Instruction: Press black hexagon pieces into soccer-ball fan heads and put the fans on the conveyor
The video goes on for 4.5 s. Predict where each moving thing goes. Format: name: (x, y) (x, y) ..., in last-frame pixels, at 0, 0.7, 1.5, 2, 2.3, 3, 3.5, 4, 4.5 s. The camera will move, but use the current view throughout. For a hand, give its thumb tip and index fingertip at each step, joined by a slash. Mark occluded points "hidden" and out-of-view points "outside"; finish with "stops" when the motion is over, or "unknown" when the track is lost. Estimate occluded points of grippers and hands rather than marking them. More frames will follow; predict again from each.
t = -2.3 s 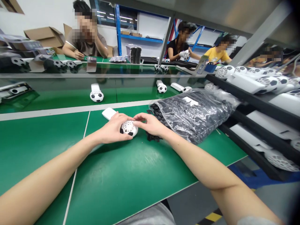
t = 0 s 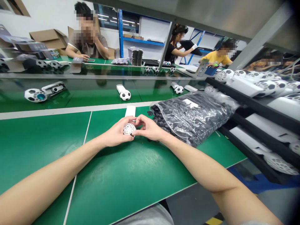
black hexagon piece: hidden hidden hidden (137, 124) (134, 129) (131, 128) stops
left hand: (133, 136)/(138, 119) (137, 138)/(140, 122) (128, 133)/(132, 120) (130, 133)/(133, 122) (130, 134)/(135, 124) (132, 131)/(135, 121) stops
right hand: (132, 131)/(137, 124) (151, 117)/(148, 115) (143, 118)/(142, 118) (138, 123)/(137, 123) (136, 129)/(135, 130) (131, 129)/(135, 127) (132, 129)/(136, 127) (131, 128)/(136, 127) (136, 127)/(137, 119)

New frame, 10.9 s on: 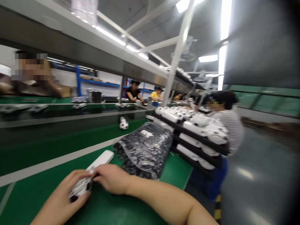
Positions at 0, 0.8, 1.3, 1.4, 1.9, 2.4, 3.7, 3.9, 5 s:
white soccer-ball fan: (89, 176) (77, 187) (81, 183) (82, 183) (84, 182) (75, 170) (29, 138) stops
white soccer-ball fan: hidden outside outside outside outside outside outside outside (68, 203)
black hexagon piece: hidden hidden hidden hidden hidden hidden hidden (88, 180) (79, 204)
left hand: (87, 188)/(95, 176) (86, 201)/(91, 180) (84, 198)/(91, 179) (84, 197)/(91, 179) (89, 202)/(91, 178) (70, 192)/(82, 169) unknown
right hand: (94, 181)/(91, 178) (91, 188)/(87, 189) (93, 186)/(90, 188) (93, 187)/(89, 187) (92, 193)/(91, 193) (91, 193)/(91, 195) (93, 179)/(86, 179) (92, 178)/(85, 179) (81, 205)/(83, 202)

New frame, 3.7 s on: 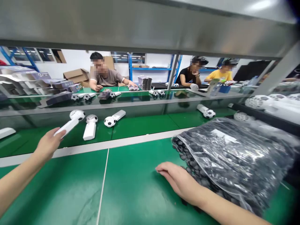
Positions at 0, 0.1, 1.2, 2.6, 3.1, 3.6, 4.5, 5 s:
white soccer-ball fan: (75, 135) (79, 136) (154, 200) (154, 204) (155, 196) (154, 198) (158, 202) (158, 203)
black hexagon piece: hidden (158, 173) (158, 200) (148, 193) (145, 183) (146, 186) stops
black hexagon piece: hidden hidden hidden (171, 178) (167, 187) (160, 200) hidden hidden
right hand: (162, 173)/(156, 171) (163, 174)/(156, 171) (160, 201)/(161, 198) (172, 178)/(172, 177) (174, 181)/(172, 183) (164, 200)/(162, 203) (162, 193)/(156, 173) (161, 194)/(156, 173)

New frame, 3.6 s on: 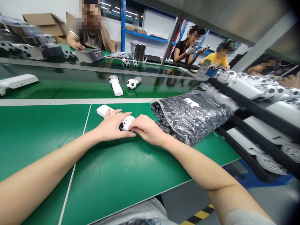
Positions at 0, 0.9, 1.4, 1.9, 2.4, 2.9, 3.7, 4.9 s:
white soccer-ball fan: (123, 122) (124, 121) (124, 121) (124, 121) (125, 121) (125, 121) (127, 121) (129, 118)
black hexagon piece: (130, 129) hidden hidden hidden hidden (126, 128) (120, 127) hidden
black hexagon piece: hidden hidden hidden hidden hidden (143, 122) (133, 127) (130, 126)
left hand: (134, 135)/(132, 115) (135, 130)/(132, 116) (135, 132)/(131, 117) (135, 132)/(131, 118) (135, 130)/(133, 118) (135, 134)/(134, 116) (127, 134)/(136, 117) (131, 130)/(134, 117)
right hand: (132, 129)/(131, 131) (132, 127)/(130, 117) (131, 127)/(131, 117) (130, 127)/(130, 118) (131, 127)/(130, 118) (144, 122)/(145, 121) (135, 126)/(133, 127) (144, 112)/(145, 112)

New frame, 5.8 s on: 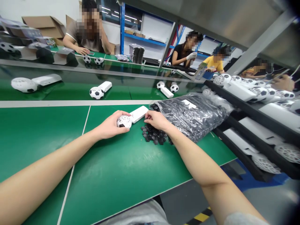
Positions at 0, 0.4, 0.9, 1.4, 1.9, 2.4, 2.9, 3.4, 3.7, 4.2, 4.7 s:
white soccer-ball fan: (130, 118) (130, 120) (129, 120) (129, 121) (101, 86) (94, 82) stops
white soccer-ball fan: (34, 83) (34, 83) (34, 83) (34, 83) (34, 83) (75, 77) (80, 84) (127, 116) stops
left hand: (129, 128)/(130, 116) (127, 130)/(131, 118) (130, 129)/(131, 119) (127, 131)/(132, 119) (102, 99)/(97, 88) (84, 84)/(84, 82) (81, 96)/(80, 89) (129, 129)/(127, 117) (132, 128)/(127, 114) (131, 129)/(131, 110) (131, 128)/(128, 111)
right hand: (146, 121)/(146, 120) (136, 124)/(133, 125) (131, 127)/(132, 128) (130, 127)/(134, 124) (144, 118)/(144, 113) (154, 119)/(151, 121) (153, 118)/(150, 119) (146, 117)/(144, 117) (142, 117)/(140, 118) (136, 123)/(133, 124) (137, 123)/(132, 122)

